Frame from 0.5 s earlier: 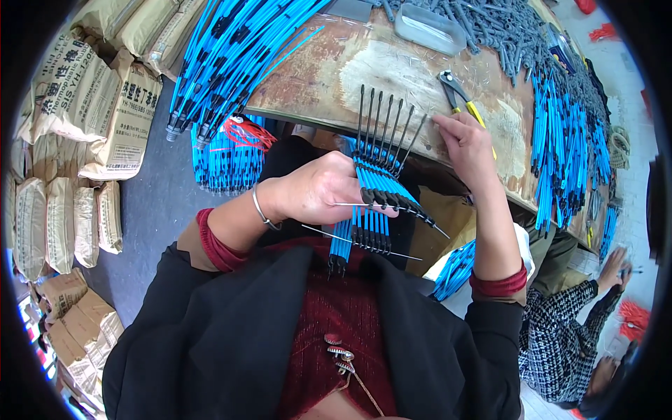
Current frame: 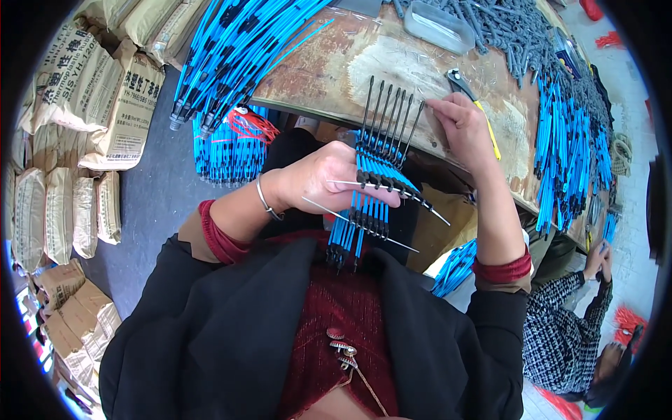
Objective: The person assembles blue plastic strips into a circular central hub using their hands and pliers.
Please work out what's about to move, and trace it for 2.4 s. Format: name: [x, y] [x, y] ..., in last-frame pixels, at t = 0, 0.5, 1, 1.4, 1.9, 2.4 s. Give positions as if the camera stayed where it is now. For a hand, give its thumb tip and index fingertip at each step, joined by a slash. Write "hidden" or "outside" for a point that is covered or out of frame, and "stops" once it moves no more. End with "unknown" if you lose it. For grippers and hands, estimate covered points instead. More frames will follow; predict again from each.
blue and black rib assembly threaded with wires: [375, 178] [366, 165] [369, 166] stops
left hand: [372, 201]/[396, 198] [354, 189]/[394, 187] stops
right hand: [438, 112]/[430, 103] [432, 98]/[427, 92] [428, 102]/[409, 85] [443, 114]/[431, 105] stops

